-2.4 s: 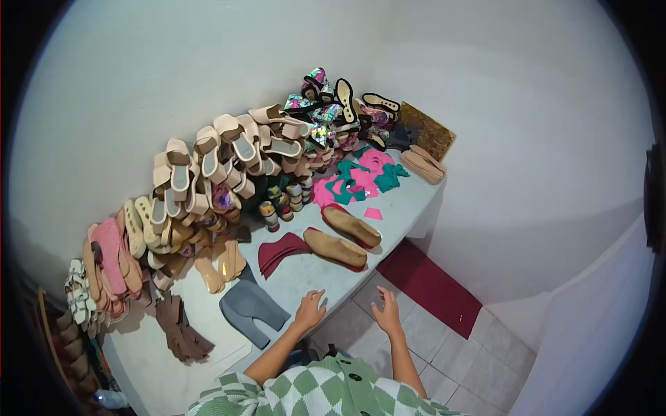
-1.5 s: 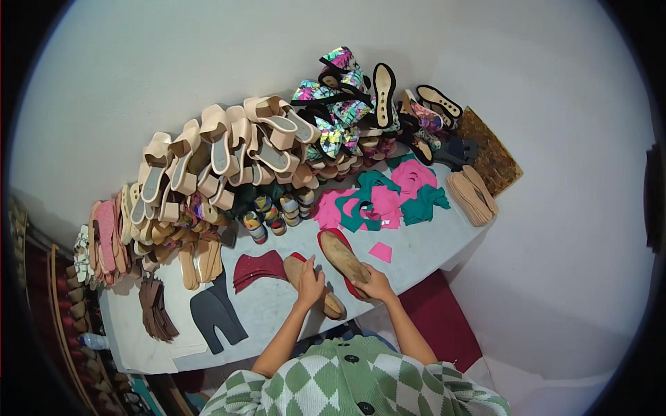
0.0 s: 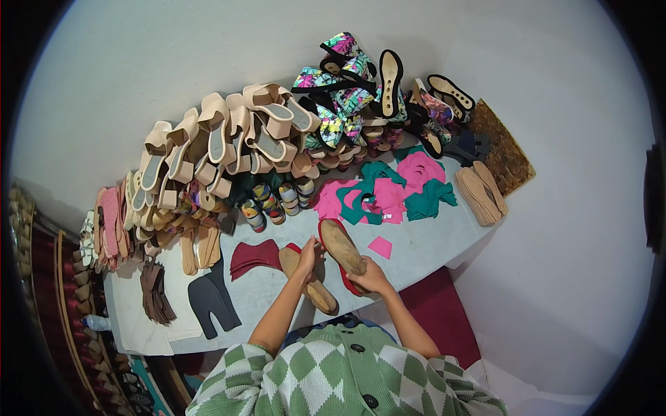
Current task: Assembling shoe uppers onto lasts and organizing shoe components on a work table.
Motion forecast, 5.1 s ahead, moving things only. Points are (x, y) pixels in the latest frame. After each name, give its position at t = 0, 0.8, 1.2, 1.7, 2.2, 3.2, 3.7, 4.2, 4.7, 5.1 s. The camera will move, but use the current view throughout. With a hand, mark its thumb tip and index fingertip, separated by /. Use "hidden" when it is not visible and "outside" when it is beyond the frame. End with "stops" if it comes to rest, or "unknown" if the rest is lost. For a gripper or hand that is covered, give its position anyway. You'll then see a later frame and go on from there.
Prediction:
wooden shoe last: (342, 249) (352, 251) (347, 250) (346, 254) (344, 269) (263, 309) (270, 308) (281, 302) (292, 298) (281, 302)
red insole: (340, 262) (341, 259) (338, 263) (339, 267) (332, 236) (261, 311) (268, 310) stops
left hand: (313, 237)/(323, 243) (301, 234)/(327, 244) (302, 231)/(323, 243) (335, 250)/(326, 248) (335, 263)/(326, 252) (249, 295)/(246, 292) (258, 296)/(256, 293) (261, 300)/(250, 291) stops
right hand: (349, 277)/(362, 256) (354, 281)/(366, 257) (352, 280)/(364, 254) (350, 284)/(364, 254) (352, 310)/(363, 265) (274, 335)/(284, 318) (280, 334)/(292, 319) (291, 328)/(303, 315) (298, 324)/(312, 313) (290, 326)/(302, 316)

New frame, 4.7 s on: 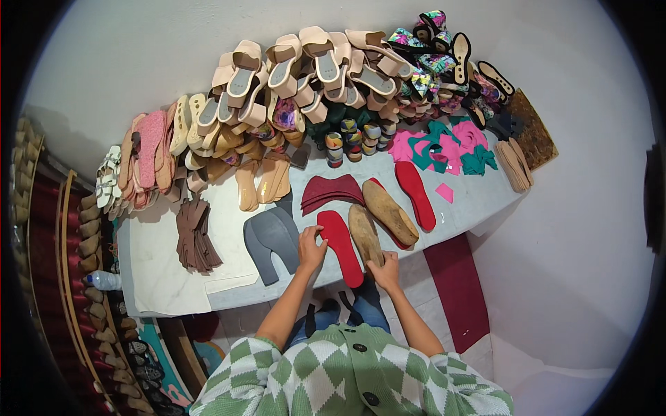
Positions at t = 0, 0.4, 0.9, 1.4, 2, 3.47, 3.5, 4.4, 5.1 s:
wooden shoe last: (365, 236) (356, 239) (341, 244) (340, 244) (343, 247) (341, 253) stops
red insole: (341, 248) (338, 248) (328, 245) (327, 242) (331, 241) (323, 221) stops
maroon shoe upper piece: (332, 188) (332, 188) (332, 188) (332, 188) (332, 188) (325, 180) (325, 180) (330, 230) (330, 234)
left hand: (326, 241)/(322, 229) (327, 244)/(321, 226) (326, 247)/(320, 225) (318, 237)/(318, 222) (320, 237)/(321, 222) (307, 193)/(298, 184) (306, 192)/(297, 184) (307, 234)/(311, 241) (311, 242)/(305, 245)
right hand: (370, 263)/(380, 253) (364, 265)/(373, 255) (348, 273)/(360, 260) (346, 278)/(358, 246) (351, 261)/(358, 242) (347, 191)/(347, 175) (347, 190)/(347, 175) (352, 227)/(352, 221) (349, 232)/(351, 223)

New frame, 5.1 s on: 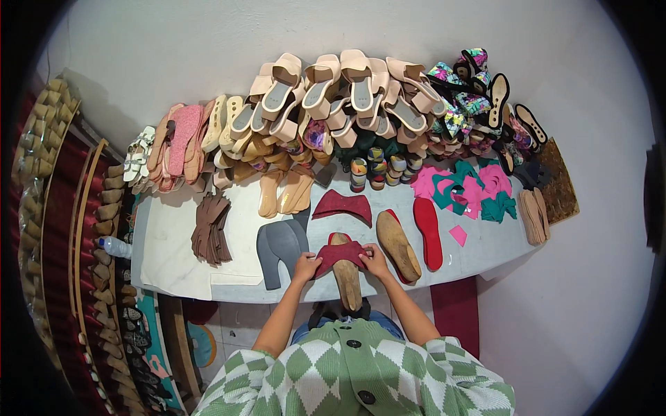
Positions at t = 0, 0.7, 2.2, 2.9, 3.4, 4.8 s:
left hand: (321, 258)/(315, 259) (328, 259)/(317, 257) (331, 254)/(323, 254) (327, 253)/(325, 253) stops

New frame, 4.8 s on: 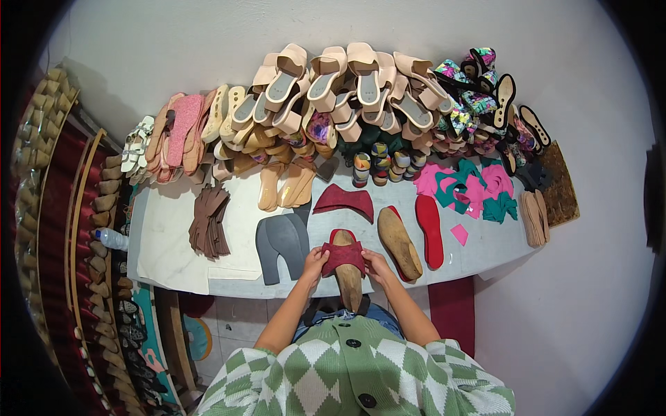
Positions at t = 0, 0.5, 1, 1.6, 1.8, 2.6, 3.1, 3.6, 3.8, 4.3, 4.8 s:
wooden shoe last: (348, 272) (346, 274) (348, 275) (347, 275) (348, 274) (350, 260) (349, 261) (350, 259) (350, 259) (349, 259) (344, 260)
red insole: (334, 237) (332, 239) (334, 239) (334, 239) (334, 239) (340, 222) (337, 224) (337, 221) stops
maroon shoe upper piece: (343, 256) (341, 257) (344, 258) (344, 259) (345, 258) (349, 242) (349, 244) (350, 241) (350, 241) (349, 241) (343, 243)
left hand: (328, 251)/(328, 249) (326, 254)/(326, 251) (328, 253)/(329, 250) (327, 251)/(326, 248) (328, 250)/(329, 247) (332, 233)/(334, 230) (331, 236)/(336, 237) (336, 235)/(339, 233) (336, 234)/(339, 233) (338, 234)/(339, 231) (339, 223)/(337, 224)
right hand: (362, 253)/(357, 250) (359, 252)/(354, 250) (360, 253)/(355, 251) (360, 251)/(355, 249) (359, 251)/(354, 248) (365, 238)/(360, 231) (364, 238)/(359, 231) (364, 236)/(359, 230) (364, 235)/(359, 231) (363, 236)/(357, 230) (359, 237)/(357, 229)

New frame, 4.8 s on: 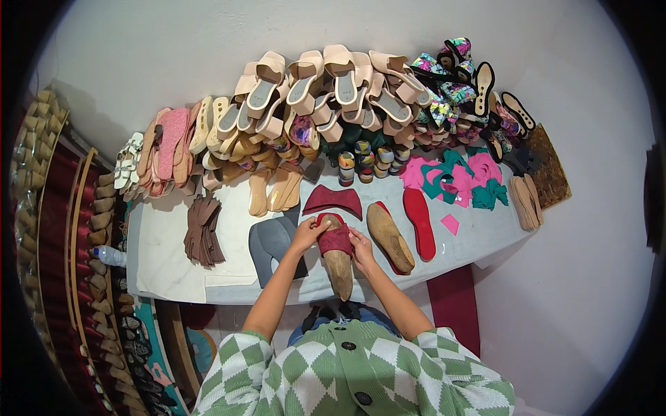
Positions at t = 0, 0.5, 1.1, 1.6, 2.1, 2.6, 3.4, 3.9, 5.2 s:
wooden shoe last: (336, 258) (333, 254) (325, 240) (326, 234) (330, 240) stops
red insole: (323, 220) (321, 211) (308, 201) (312, 201) (316, 200) (313, 200) (319, 199) (320, 199) (318, 204)
maroon shoe upper piece: (334, 241) (330, 235) (325, 221) (324, 236) (332, 222) stops
left hand: (328, 222)/(326, 223) (318, 215)/(320, 212) (308, 204)/(307, 199) (313, 204)/(311, 198) (317, 205)/(316, 198) (318, 206)/(317, 201) (326, 204)/(322, 199) (325, 213)/(312, 194) (327, 225)/(326, 217)
right hand: (349, 234)/(347, 227) (345, 228)/(342, 223) (357, 209)/(357, 203) (339, 233)/(338, 232) (353, 216)/(354, 216) (345, 212)/(343, 213) (337, 224)/(342, 204) (338, 225)/(346, 203) (342, 229)/(344, 213)

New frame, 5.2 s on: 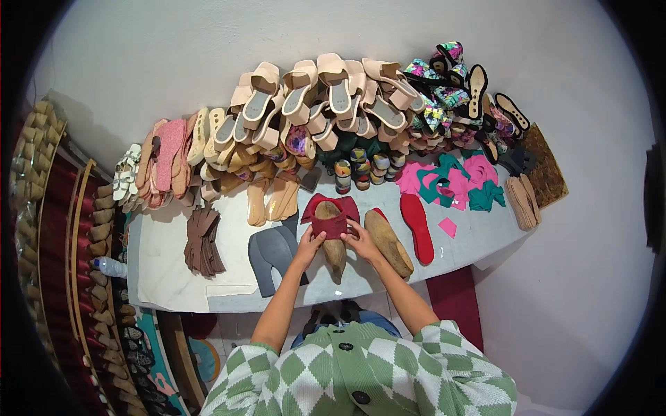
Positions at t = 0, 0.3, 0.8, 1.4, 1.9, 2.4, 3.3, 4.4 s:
wooden shoe last: (332, 244) (331, 247) (329, 248) (328, 248) (329, 252) (332, 263) (341, 242) (342, 249)
red insole: (315, 213) (312, 214) (308, 216) (307, 214) (308, 218) (330, 245) (342, 239) (342, 245)
maroon shoe upper piece: (329, 228) (331, 227) (322, 230) (323, 229) (324, 232) (318, 247) (332, 241) (350, 236)
left hand: (325, 233)/(324, 225) (323, 229)/(324, 228) (328, 241)/(319, 230) (323, 238)/(316, 233) (325, 238)/(319, 230) (321, 246)/(317, 228) (328, 235)/(330, 225) (327, 234)/(329, 231)
right hand: (341, 237)/(342, 221) (343, 240)/(346, 232) (338, 258)/(340, 235) (333, 283)/(337, 245) (337, 278)/(346, 240) (355, 262)/(352, 246) (353, 259)/(354, 253) (350, 222)/(353, 221)

